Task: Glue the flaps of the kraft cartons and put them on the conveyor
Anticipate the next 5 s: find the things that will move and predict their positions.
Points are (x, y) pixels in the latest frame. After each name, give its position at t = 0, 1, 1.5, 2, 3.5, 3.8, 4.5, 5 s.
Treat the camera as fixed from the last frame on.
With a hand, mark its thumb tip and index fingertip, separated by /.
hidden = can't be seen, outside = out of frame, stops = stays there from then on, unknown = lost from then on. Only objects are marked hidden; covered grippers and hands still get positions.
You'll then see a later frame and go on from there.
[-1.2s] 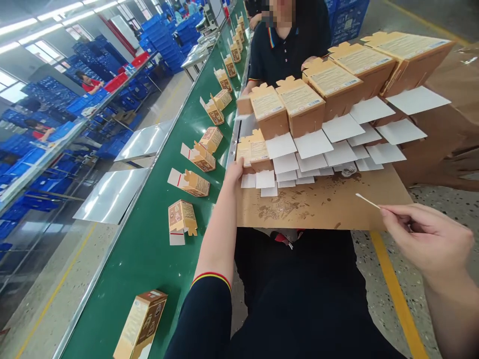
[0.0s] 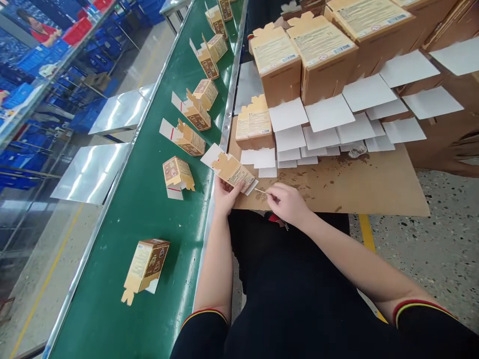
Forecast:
glue swab stick: (261, 191) (294, 201) (333, 192) (357, 175) (288, 196) (287, 204) (320, 192) (377, 187)
kraft carton: (231, 170) (202, 184) (204, 101) stops
kraft carton: (243, 125) (243, 125) (243, 125) (236, 128) (243, 182) (243, 181) (217, 159) (193, 138)
left hand: (244, 182)/(230, 171) (221, 190)/(195, 183) (193, 184)/(173, 179) (235, 142)/(231, 144) (255, 195)/(231, 183) (253, 193)/(228, 182) unknown
right hand: (270, 196)/(270, 205) (305, 205)/(300, 213) (341, 198)/(338, 203) (368, 183)/(361, 187) (299, 201)/(294, 209) (300, 207)/(296, 218) (336, 199)/(332, 206) (390, 200)/(385, 203)

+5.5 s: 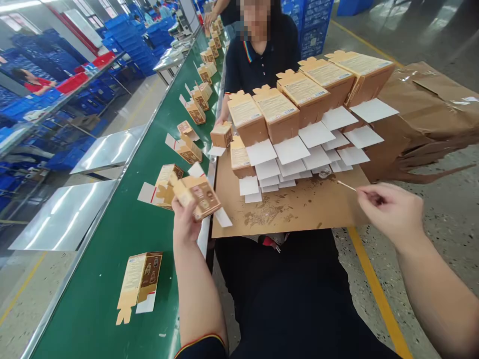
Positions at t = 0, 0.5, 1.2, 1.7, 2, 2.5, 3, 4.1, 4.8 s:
glue swab stick: (346, 184) (332, 174) (253, 220) (278, 225) (280, 227) (317, 209) (317, 201) (258, 221) (273, 217)
kraft carton: (198, 196) (209, 206) (221, 205) (232, 209) (219, 211) (177, 157) stops
kraft carton: hidden (229, 160) (229, 160) (229, 160) (229, 160) (229, 160) (227, 159) (214, 201) (223, 208)
left hand: (199, 197)/(190, 188) (219, 211)/(213, 201) (234, 213)/(216, 202) (247, 218)/(229, 208) (235, 217)/(217, 211) (173, 243)/(134, 261) (233, 159)/(230, 166) (230, 210)/(219, 200) (243, 219)/(223, 209)
right hand: (361, 194)/(356, 197) (339, 176)/(337, 182) (261, 223)/(263, 233) (288, 227)/(285, 236) (292, 230)/(289, 238) (326, 216)/(324, 220) (329, 207)/(326, 212) (268, 224)/(265, 233) (283, 220)/(279, 228)

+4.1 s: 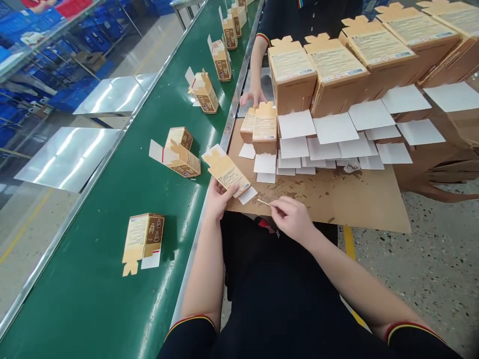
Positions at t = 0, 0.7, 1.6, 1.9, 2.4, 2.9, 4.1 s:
glue swab stick: (264, 202) (283, 202) (290, 208) (329, 208) (326, 209) (360, 177) (265, 199)
kraft carton: (227, 172) (237, 181) (172, 189) (202, 92) stops
kraft carton: (249, 124) (249, 124) (249, 124) (249, 124) (231, 148) (208, 181) (235, 178)
left hand: (238, 185)/(227, 173) (250, 197)/(230, 183) (196, 189)/(172, 186) (186, 187)/(151, 185) unknown
right hand: (274, 207)/(270, 215) (293, 206)/(287, 213) (301, 211)/(297, 218) (336, 214)/(334, 219) (338, 217)/(333, 223) (368, 185)/(364, 193) (274, 205)/(271, 214)

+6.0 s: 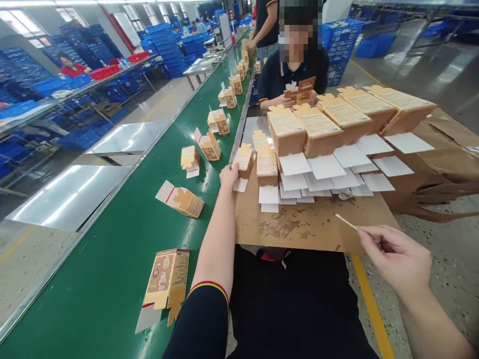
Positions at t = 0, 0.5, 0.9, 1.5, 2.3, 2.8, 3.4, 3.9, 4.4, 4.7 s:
glue swab stick: (347, 222) (354, 196) (344, 204) (275, 231) (300, 236) (303, 227) (356, 233) (368, 228) (350, 196) (327, 212)
kraft carton: (242, 161) (222, 200) (236, 203) (244, 208) (254, 216) (177, 233) (210, 170) stops
kraft carton: (267, 165) (267, 165) (267, 165) (267, 165) (267, 165) (267, 165) (267, 165) (242, 170) (240, 203) (242, 203)
left hand: (237, 162)/(236, 168) (225, 210)/(221, 198) (246, 218)/(233, 204) (258, 223)/(240, 209) (263, 232)/(239, 219) (195, 238)/(165, 239) (216, 194)/(202, 183) (242, 176)/(240, 175) (243, 211)/(236, 204) (249, 215)/(234, 205)
right hand: (359, 230)/(355, 234) (356, 201)/(360, 209) (344, 210)/(341, 215) (284, 236)/(281, 245) (313, 242)/(310, 250) (312, 232)/(311, 238) (367, 243)/(367, 244) (380, 236)/(376, 238) (354, 196)/(356, 204) (335, 217)/(330, 220)

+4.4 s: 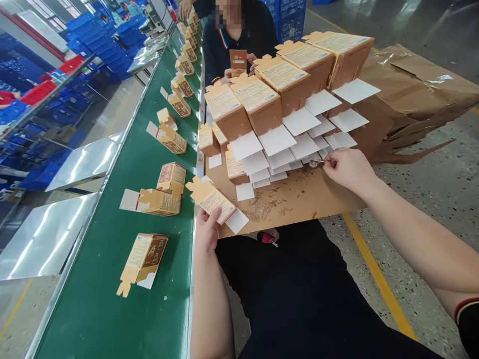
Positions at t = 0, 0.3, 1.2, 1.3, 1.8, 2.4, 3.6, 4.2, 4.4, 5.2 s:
glue swab stick: (320, 162) (300, 183) (272, 211) (277, 212) (280, 210) (305, 197) (319, 162) (247, 221) (249, 217) (282, 215)
kraft carton: (212, 200) (211, 200) (222, 210) (223, 210) (152, 248) (164, 158) stops
kraft carton: hidden hidden hidden hidden (213, 157) (213, 157) (202, 202) (208, 207) (210, 206) (195, 220)
left hand: (219, 206)/(214, 201) (226, 209)/(212, 202) (243, 221)/(217, 210) (243, 221)/(218, 210) (188, 238)/(157, 239) (180, 229)/(159, 229) (204, 202)/(199, 198) (224, 209)/(203, 203) (230, 207)/(213, 202) (215, 216)/(190, 214)
right hand: (324, 160)/(327, 168) (308, 186)/(304, 190) (282, 214)/(279, 222) (286, 215)/(283, 222) (289, 211)/(288, 219) (314, 203)/(312, 206) (328, 167)/(327, 172) (255, 224)/(256, 233) (257, 219)/(258, 228) (290, 217)/(289, 224)

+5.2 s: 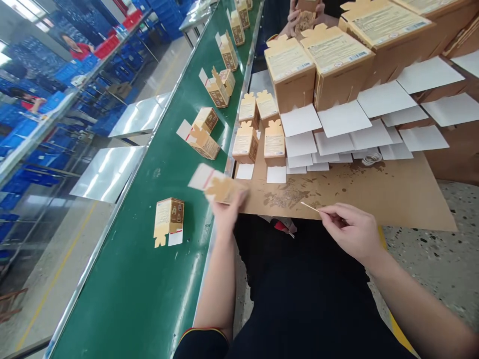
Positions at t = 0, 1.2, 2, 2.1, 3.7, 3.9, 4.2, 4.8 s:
glue swab stick: (311, 207) (372, 160) (273, 200) (280, 196) (368, 173) (379, 166) (374, 161) (274, 210)
kraft carton: (224, 188) (214, 114) stops
kraft carton: (245, 143) (230, 169) (243, 178) (244, 179) (193, 175) stops
kraft carton: hidden hidden (239, 128) (239, 128) hidden (236, 141) (241, 171) (249, 179)
left hand: (240, 190)/(217, 183) (231, 177)/(226, 171) (255, 190)/(236, 180) (258, 193)/(238, 182) unknown
right hand: (321, 212)/(317, 219) (379, 165)/(376, 171) (283, 205)/(281, 213) (290, 202)/(287, 210) (382, 182)/(376, 185) (390, 176)/(387, 181) (387, 166)/(386, 172) (283, 212)/(283, 222)

